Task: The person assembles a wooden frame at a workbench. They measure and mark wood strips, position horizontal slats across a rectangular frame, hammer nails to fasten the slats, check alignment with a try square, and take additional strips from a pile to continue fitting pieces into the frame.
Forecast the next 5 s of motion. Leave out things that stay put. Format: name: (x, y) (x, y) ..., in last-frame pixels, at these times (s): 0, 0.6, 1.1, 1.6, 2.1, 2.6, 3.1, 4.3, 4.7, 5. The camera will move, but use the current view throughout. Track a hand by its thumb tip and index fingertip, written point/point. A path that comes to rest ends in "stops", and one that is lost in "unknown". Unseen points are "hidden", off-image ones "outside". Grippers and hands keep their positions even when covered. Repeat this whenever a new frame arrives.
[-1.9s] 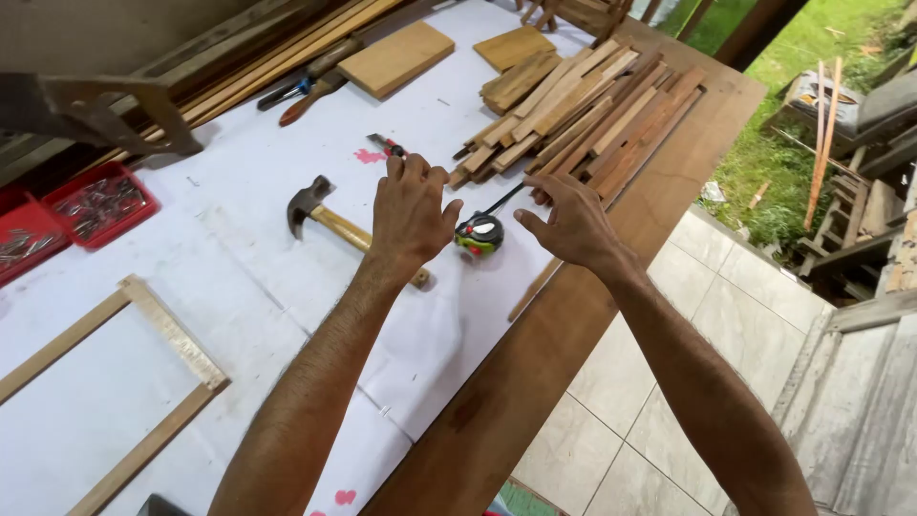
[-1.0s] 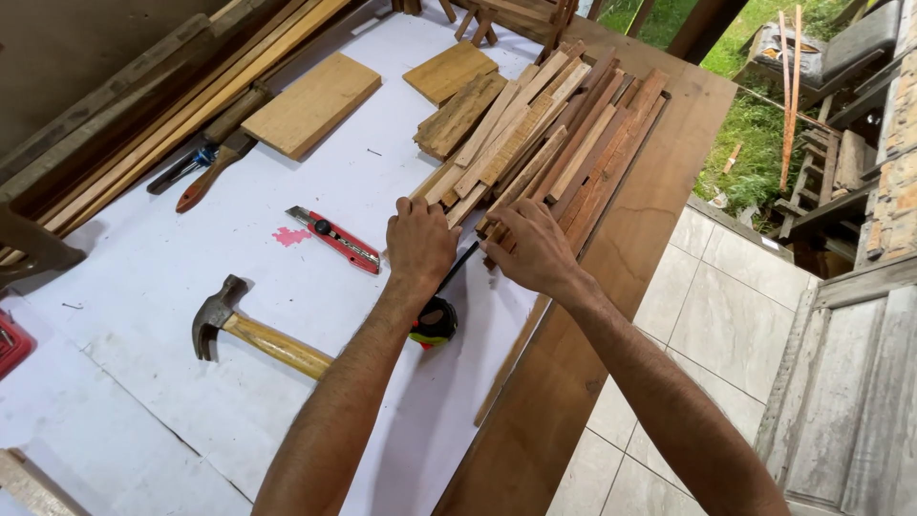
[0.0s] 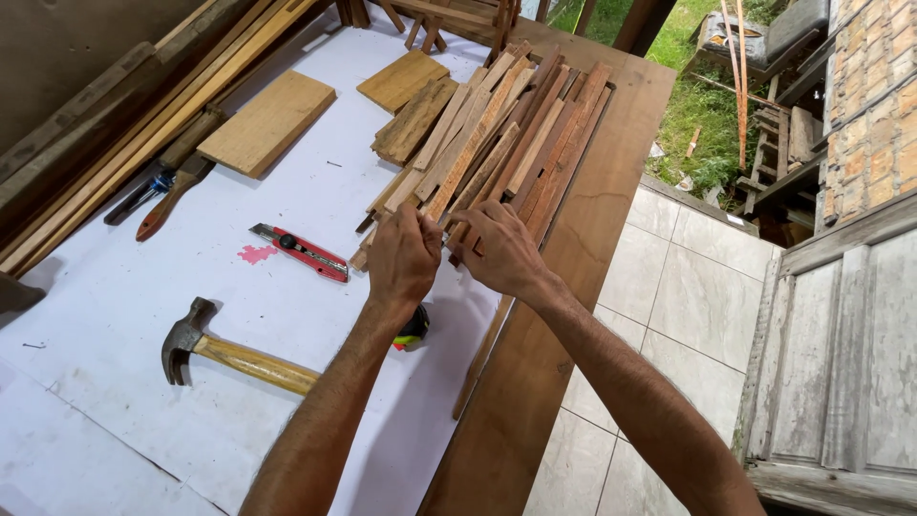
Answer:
thin light wood strip: (471, 148) (465, 190) (323, 315) outside outside outside (154, 495) (189, 456) (173, 466) (173, 466)
claw hammer with wooden handle: (244, 361) (244, 361) (244, 361) (244, 361) (244, 361) (244, 361) (244, 361) (244, 361) (246, 382) (262, 355)
left hand: (431, 214)/(420, 226) (387, 261)/(384, 281) (116, 442)/(150, 456) outside outside outside (95, 471)/(66, 467) (129, 440)/(105, 440) (143, 418)/(122, 412) (179, 368)/(181, 367)
right hand: (458, 249)/(455, 216) (445, 238)/(445, 180) (338, 315)/(326, 292) outside outside outside outside/(103, 477) (145, 451)/(127, 424) (211, 412)/(178, 366) (237, 380)/(207, 339)

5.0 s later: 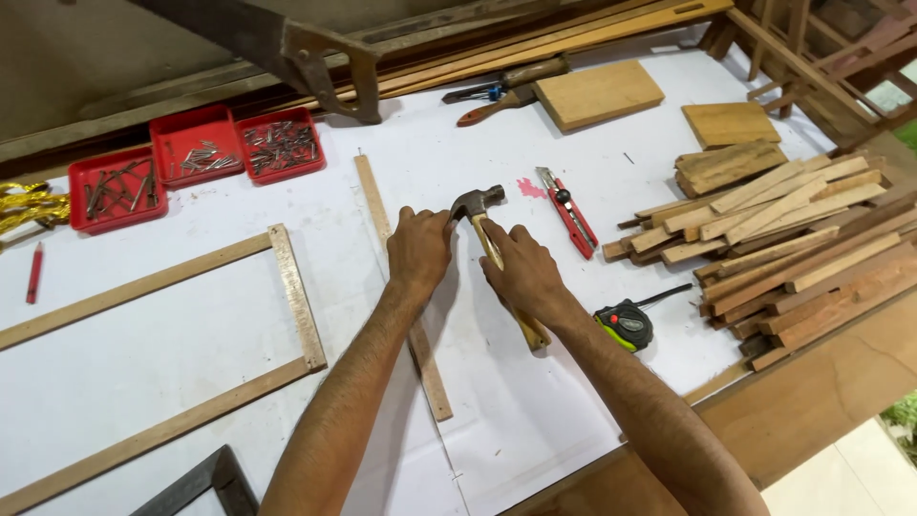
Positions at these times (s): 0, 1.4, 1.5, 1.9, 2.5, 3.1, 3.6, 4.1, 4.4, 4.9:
claw hammer with wooden handle: (499, 259) (514, 239) stops
black and green tape measure: (625, 325) (590, 329) (563, 323) (434, 297) (448, 265) (447, 264) (450, 275) (493, 291) (580, 294) (639, 313)
left hand: (452, 225)/(448, 226) (558, 331)/(549, 309) (532, 330)/(523, 312) (396, 314)/(387, 314) (379, 287)/(371, 291) (380, 286)/(370, 289) (385, 292)/(376, 292) (448, 288)/(441, 279) (555, 281)/(555, 272) (621, 303)/(621, 283)
right hand: (484, 264)/(486, 219) (582, 366)/(572, 314) (555, 355)/(545, 307) (412, 338)/(397, 297) (436, 291)/(429, 269) (432, 288)/(424, 266) (435, 297)/(428, 274) (480, 314)/(473, 261) (566, 319)/(576, 276) (621, 330)/(638, 294)

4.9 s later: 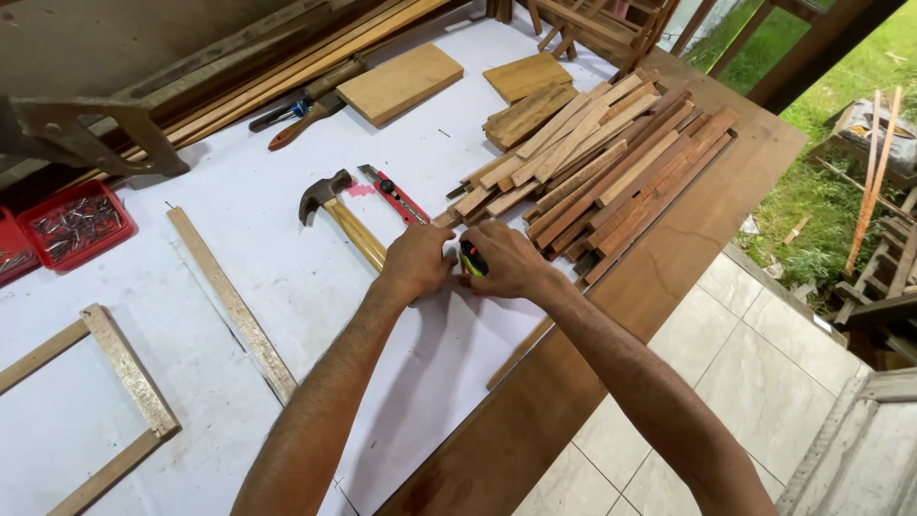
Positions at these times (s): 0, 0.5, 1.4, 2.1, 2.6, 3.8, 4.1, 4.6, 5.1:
metal try square: outside outside outside outside outside (380, 179) (361, 167) (348, 167) (348, 167)
left hand: (455, 257)/(453, 239) (350, 263)/(344, 247) outside outside (83, 354)/(23, 324) (395, 256)/(384, 241) (353, 250)/(335, 218) (63, 363)/(3, 335) outside
right hand: (462, 281)/(467, 244) (369, 264)/(368, 230) outside outside/(80, 499) (109, 353)/(134, 345) (407, 218)/(422, 194) (358, 217)/(368, 183) (121, 325)/(124, 293) outside

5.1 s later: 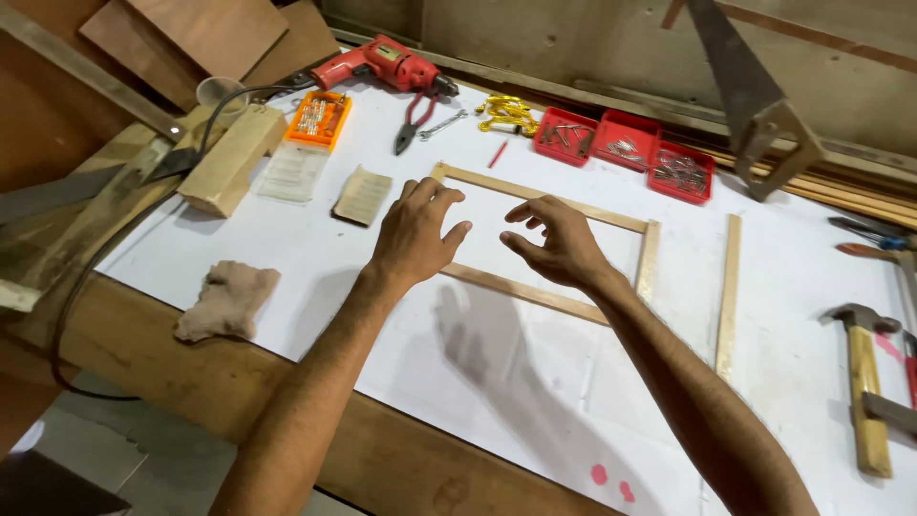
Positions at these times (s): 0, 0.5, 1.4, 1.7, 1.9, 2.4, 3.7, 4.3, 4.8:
folded piece of sandpaper: (362, 196) (362, 196) (505, 203) (634, 224) (732, 246) (820, 314) (724, 303) (731, 307) (713, 368)
left hand: (467, 227)/(459, 200) (375, 215)/(351, 189) (497, 181)/(500, 188) (639, 182)/(629, 213) (745, 217)/(725, 236) (841, 285)/(821, 298) (706, 303)/(727, 299) (706, 310)/(731, 300) (688, 380)/(713, 364)
right hand: (503, 239)/(511, 221) (400, 210)/(404, 193) (535, 169)/(518, 170) (689, 194)/(671, 205) (803, 217)/(773, 225) (871, 316)/(862, 288) (748, 327)/(744, 296) (771, 335)/(744, 298) (741, 400)/(737, 365)

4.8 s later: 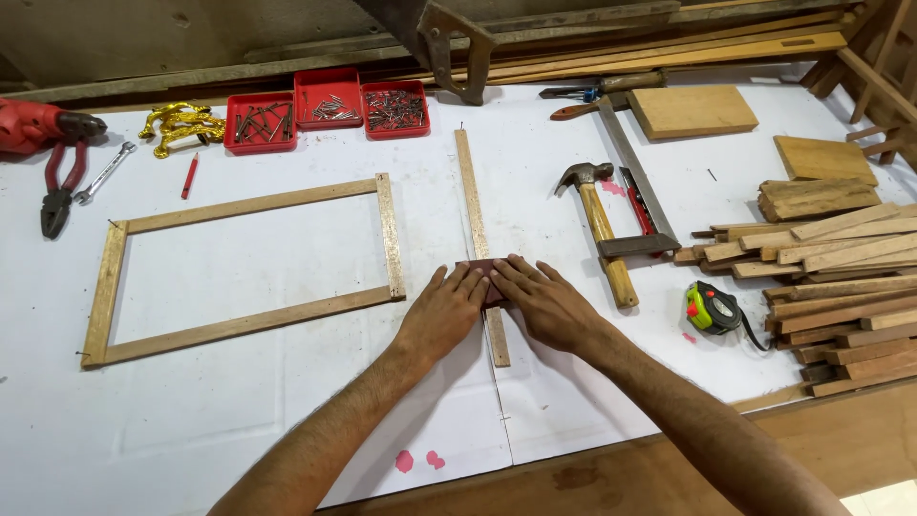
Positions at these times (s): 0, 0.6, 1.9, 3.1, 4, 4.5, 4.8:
folded piece of sandpaper: (486, 281) (475, 192) (483, 262) (480, 247) (473, 179) (477, 195) (482, 256)
left hand: (468, 305)/(482, 279) (456, 223)/(472, 205) (461, 284)/(478, 260) (465, 266)/(478, 242) (458, 211)/(471, 193) (461, 218)/(472, 197) (466, 284)/(480, 257)
right hand: (508, 301)/(495, 271) (494, 224)/(486, 196) (499, 284)/(489, 252) (515, 263)/(490, 238) (491, 211)/(483, 187) (510, 215)/(483, 196) (519, 277)/(493, 253)

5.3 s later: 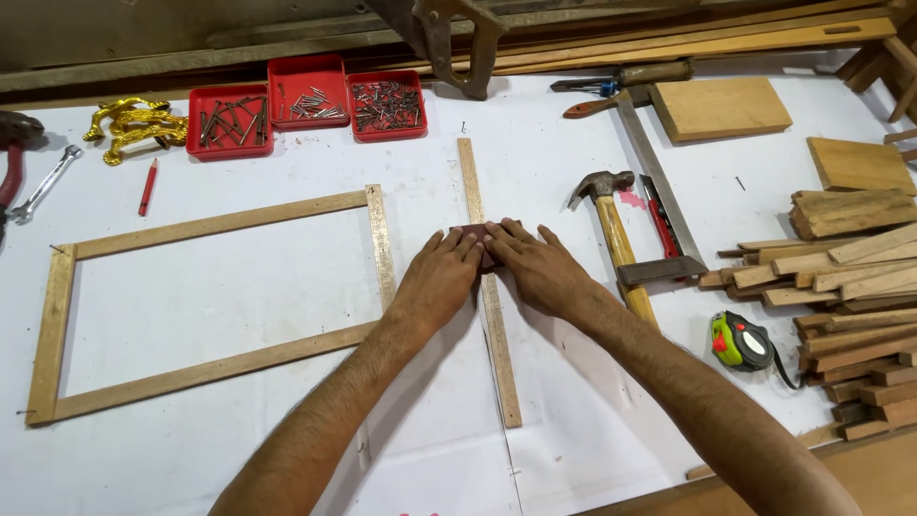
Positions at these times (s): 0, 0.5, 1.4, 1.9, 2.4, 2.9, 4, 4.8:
thin light wood strip: (487, 281) (487, 281) (487, 281) (487, 281) (487, 281) (509, 285) (374, 335) (518, 258)
folded piece of sandpaper: (481, 247) (478, 208) (612, 344) (598, 341) stops
left hand: (462, 267)/(475, 244) (454, 231)/(471, 211) (596, 281)/(588, 268) (504, 296)/(498, 240) (480, 291)/(472, 237) (478, 264)/(472, 240) (187, 220)/(207, 242) (345, 259)/(333, 248)
right hand: (501, 268)/(488, 238) (496, 229)/(484, 199) (630, 332)/(629, 337) (524, 303)/(524, 267) (491, 283)/(491, 243) (491, 272)/(512, 242) (376, 351)/(370, 336) (494, 276)/(483, 252)

